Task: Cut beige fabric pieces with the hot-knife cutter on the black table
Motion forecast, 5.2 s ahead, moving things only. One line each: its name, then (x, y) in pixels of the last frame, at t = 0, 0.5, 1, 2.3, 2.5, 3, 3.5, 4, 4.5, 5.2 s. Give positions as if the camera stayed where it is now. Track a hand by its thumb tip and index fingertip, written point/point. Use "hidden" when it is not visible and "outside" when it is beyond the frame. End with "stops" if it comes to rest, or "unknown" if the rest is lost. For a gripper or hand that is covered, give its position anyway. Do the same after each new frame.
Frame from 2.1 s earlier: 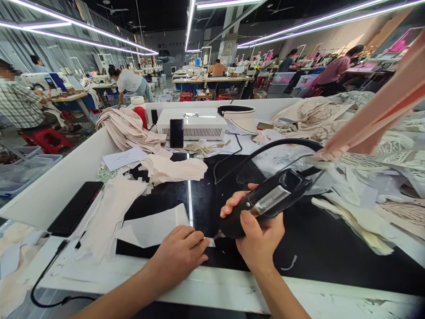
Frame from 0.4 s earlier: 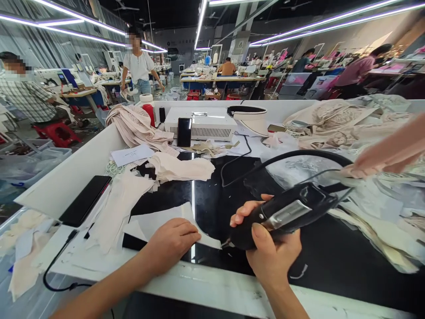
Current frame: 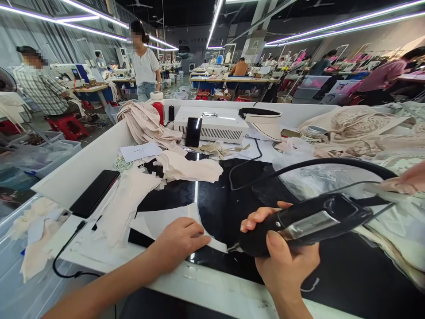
black hot-knife cutter: (302, 225) (302, 225) (302, 225) (276, 209) (274, 208) (284, 212) (280, 220) (279, 220) (278, 220) (291, 223)
right hand: (264, 222)/(277, 205) (264, 220)/(278, 205) (264, 221)/(277, 205) (248, 208)/(261, 195) (245, 207)/(259, 195) (254, 210)/(268, 197) (254, 222)/(264, 204) (248, 219)/(262, 204) (247, 216)/(261, 202) (258, 219)/(274, 206)

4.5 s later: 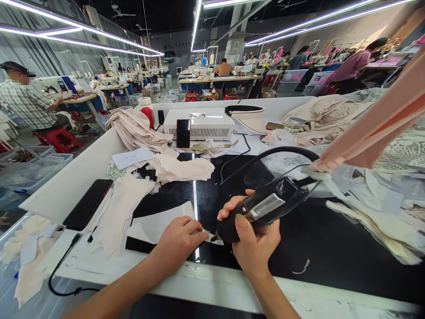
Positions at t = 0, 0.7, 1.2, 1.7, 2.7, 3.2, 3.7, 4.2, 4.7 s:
black hot-knife cutter: (261, 208) (273, 210) (281, 207) (268, 204) (258, 200) (248, 196) (251, 197) (249, 203) (248, 209)
beige fabric piece: (165, 222) (165, 222) (177, 222) (186, 247) (178, 247) stops
left hand: (199, 234)/(207, 236) (199, 234)/(206, 236) (181, 227)/(189, 228) (188, 232)/(195, 235) (201, 249)/(212, 228) (200, 250)/(209, 232) (201, 248)/(209, 233) (202, 249)/(210, 232) (199, 252)/(211, 230)
right hand: (233, 208)/(245, 194) (244, 209)/(257, 196) (251, 207)/(262, 193) (241, 205)/(250, 195) (232, 201)/(238, 196) (227, 197)/(234, 194) (227, 199)/(234, 194) (225, 205)/(236, 190) (225, 212)/(238, 194)

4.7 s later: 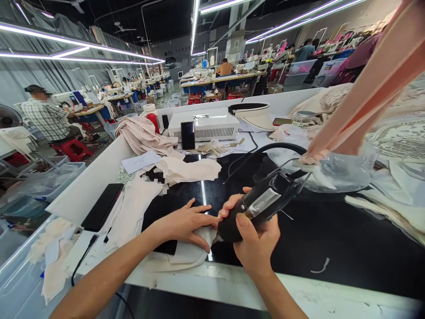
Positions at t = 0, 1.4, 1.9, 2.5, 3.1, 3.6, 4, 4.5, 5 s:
black hot-knife cutter: (258, 206) (251, 195) (260, 203) (279, 217) (247, 182) (232, 178) (238, 179) (235, 183) (243, 188)
beige fabric piece: (187, 249) (202, 237) (201, 239) (199, 243) (197, 243) stops
left hand: (212, 252)/(222, 231) (203, 239)/(202, 239) (195, 224)/(205, 222) (197, 227)/(204, 223) (197, 227)/(202, 225) (197, 226)/(204, 225) (197, 226)/(202, 226) (197, 229)/(202, 228) (199, 236)/(203, 233)
right hand: (234, 209)/(246, 192) (222, 198)/(237, 181) (232, 206)/(240, 191) (245, 217)/(253, 200) (222, 182)/(234, 173) (210, 181)/(222, 171) (214, 181)/(225, 172) (212, 184)/(224, 176) (219, 188)/(232, 178)

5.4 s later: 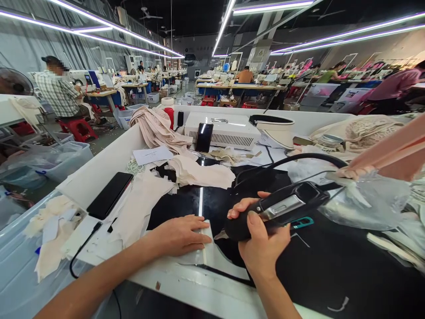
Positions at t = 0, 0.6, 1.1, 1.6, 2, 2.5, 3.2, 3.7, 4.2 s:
black hot-knife cutter: (278, 210) (291, 214) (284, 211) (268, 209) (304, 224) (309, 233) (306, 237) (296, 230) (282, 222)
beige fabric piece: (198, 253) (197, 250) (194, 243) (189, 239) (189, 239) (183, 235) stops
left hand: (205, 246)/(209, 241) (203, 242)/(207, 237) (206, 245)/(208, 244) (205, 245)/(209, 244) (208, 246)/(212, 244) (211, 250)/(214, 253) (209, 253)/(215, 254) (206, 253)/(216, 253) (210, 254)/(215, 254)
right hand: (246, 206)/(259, 195) (254, 208)/(268, 197) (250, 206)/(263, 196) (238, 204)/(252, 195) (262, 214)/(279, 203) (264, 223)/(279, 212) (260, 227)/(274, 215) (255, 221)/(268, 210) (248, 215)/(261, 204)

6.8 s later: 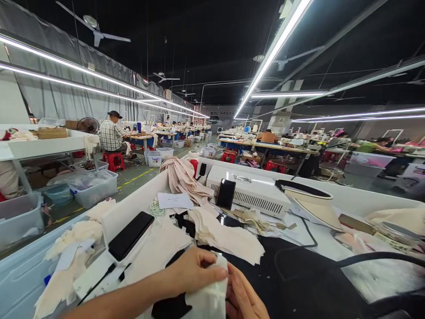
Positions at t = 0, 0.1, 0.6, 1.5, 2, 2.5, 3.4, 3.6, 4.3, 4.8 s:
beige fabric piece: (209, 291) (203, 287) (223, 243) (224, 236) stops
beige fabric piece: (158, 254) (158, 254) (158, 254) (158, 254) (155, 256) (143, 263) (173, 305) (172, 307) (191, 312) (215, 294)
left hand: (232, 275)/(208, 277) (226, 259)/(206, 264) (222, 206)/(215, 213) (208, 217)/(204, 217) (170, 237)/(167, 233) (167, 232)/(170, 236) (199, 268)/(190, 272) (201, 269)/(192, 273) (202, 263)/(200, 271) outside

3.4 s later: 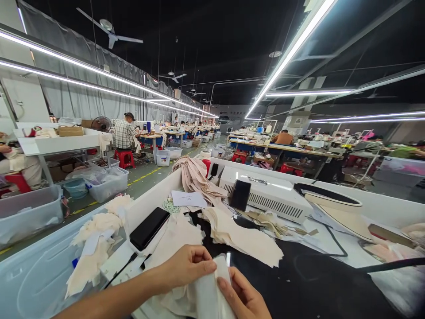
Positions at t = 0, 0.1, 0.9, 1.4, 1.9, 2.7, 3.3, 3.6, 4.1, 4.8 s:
beige fabric piece: (211, 292) (212, 294) (224, 300) (237, 291) (237, 299) (237, 311) stops
left hand: (221, 265)/(209, 269) (222, 267)/(211, 270) (222, 262)/(219, 270) outside outside outside outside outside outside outside

